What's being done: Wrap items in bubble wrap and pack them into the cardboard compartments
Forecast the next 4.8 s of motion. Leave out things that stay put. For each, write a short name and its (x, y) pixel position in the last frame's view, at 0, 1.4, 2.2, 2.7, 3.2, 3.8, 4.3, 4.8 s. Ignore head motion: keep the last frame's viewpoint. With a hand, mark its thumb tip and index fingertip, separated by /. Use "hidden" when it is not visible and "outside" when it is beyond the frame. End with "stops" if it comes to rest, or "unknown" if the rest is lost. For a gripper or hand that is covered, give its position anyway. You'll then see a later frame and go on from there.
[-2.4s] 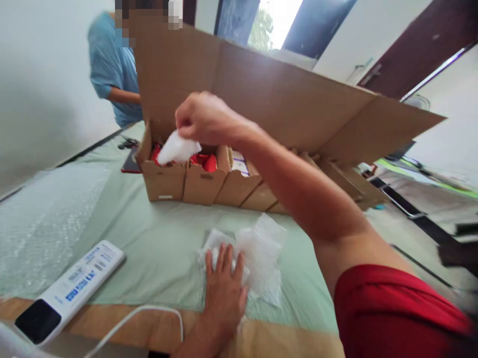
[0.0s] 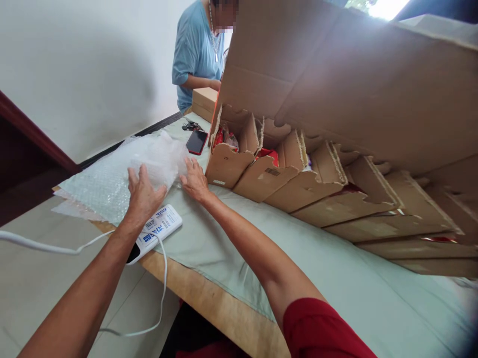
cardboard compartment holding a white Super Meal carton: (448, 261) (448, 261) outside (389, 287) (369, 280) (382, 277) (394, 268) (400, 266)
left hand: (163, 188)/(143, 166) outside (281, 286)/(275, 277) (351, 321)/(335, 270) (351, 299)/(342, 268) unknown
right hand: (182, 178)/(182, 159) outside outside outside (472, 245)/outside outside/(454, 326) (454, 331)/(439, 308) (423, 319)/(425, 314)

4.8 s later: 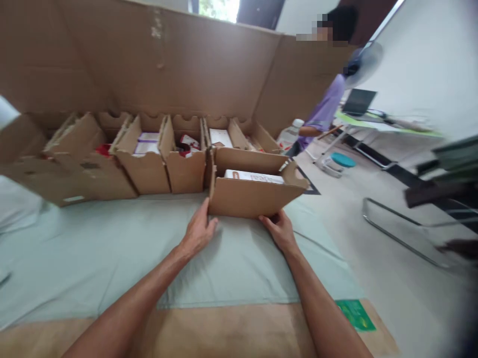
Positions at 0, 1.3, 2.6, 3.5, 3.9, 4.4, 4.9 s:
cardboard compartment holding a white Super Meal carton: (252, 186) (258, 184) (260, 178) stops
small bubble wrap piece: hidden hidden outside outside (35, 216) (39, 219) (39, 219)
left hand: (216, 220)/(212, 197) (138, 193)/(139, 188) (135, 280)/(140, 263) (110, 266)/(117, 248) (105, 267)/(112, 248) (106, 266)/(107, 237) (106, 265)/(111, 250)

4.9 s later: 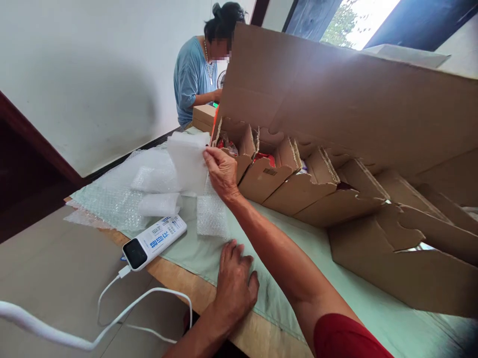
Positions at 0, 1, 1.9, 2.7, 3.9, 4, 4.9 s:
large folded bubble wrap sheet: (155, 177) (155, 177) (258, 180) (300, 238) (360, 310) (354, 321) (357, 311)
long bubble wrap strip: (188, 161) (267, 263) (264, 265) (267, 269) (209, 231) (209, 231) (214, 226)
left hand: (248, 273)/(254, 262) (229, 244)/(227, 239) (227, 242)/(229, 239) (232, 249)/(231, 242) (185, 190)/(183, 187) unknown
right hand: (203, 152)/(199, 151) (262, 233)/(253, 230) (275, 182)/(267, 170) (298, 244)/(293, 231) (362, 312)/(351, 301) (359, 316)/(348, 308) (373, 348)/(353, 333)

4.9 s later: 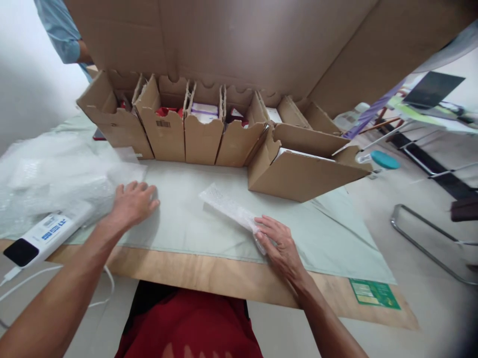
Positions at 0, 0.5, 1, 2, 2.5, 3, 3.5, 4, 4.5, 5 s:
cardboard compartment holding a white Super Meal carton: (305, 164) (305, 164) (305, 164) (305, 164) (304, 167) (274, 174) (228, 158) stops
large folded bubble wrap sheet: (233, 212) (238, 211) (230, 223) (239, 221) (246, 218) (246, 218) (246, 218) (231, 223) (227, 224) (247, 236)
long bubble wrap strip: (105, 189) (83, 165) hidden hidden hidden hidden hidden hidden hidden hidden
left hand: (156, 199)/(154, 193) (127, 169)/(131, 167) (192, 222)/(203, 224) (188, 236)/(201, 221) (213, 232)/(218, 219) unknown
right hand: (258, 232)/(252, 229) (265, 232)/(256, 226) (267, 224)/(260, 222) (304, 220)/(300, 213) (316, 187)/(320, 174) (289, 199)/(292, 183) (270, 204)/(265, 195) (255, 244)/(247, 234) (258, 231)/(250, 223) (286, 236)/(281, 239)

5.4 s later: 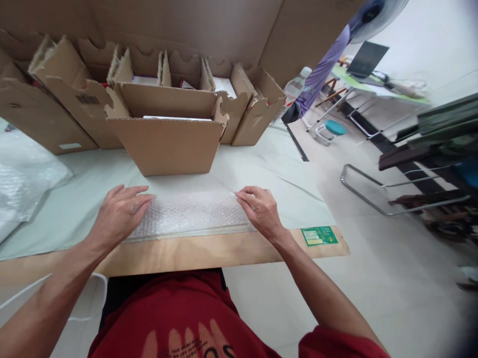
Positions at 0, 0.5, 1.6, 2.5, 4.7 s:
large folded bubble wrap sheet: (193, 214) (197, 203) (177, 227) (173, 228) (188, 204)
left hand: (146, 201)/(152, 199) (168, 212)/(172, 198) (177, 235)/(180, 214) (167, 229)/(163, 205) (130, 214)/(113, 210)
right hand: (240, 197)/(234, 196) (240, 204)/(243, 208) (192, 237)/(185, 212) (216, 222)/(217, 201) (239, 202)/(241, 200)

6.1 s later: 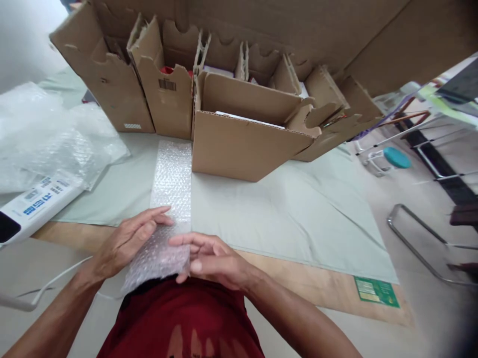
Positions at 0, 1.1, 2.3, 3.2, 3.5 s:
large folded bubble wrap sheet: (168, 214) (169, 183) (170, 197) (197, 217) (209, 223)
left hand: (154, 222)/(169, 207) (163, 225)/(162, 210) (158, 198)/(154, 187) (186, 218)/(183, 196) (207, 225)/(209, 185)
right hand: (191, 269)/(171, 243) (183, 220)/(174, 219) (179, 208)/(173, 191) (194, 233)/(193, 186) (214, 222)/(203, 219)

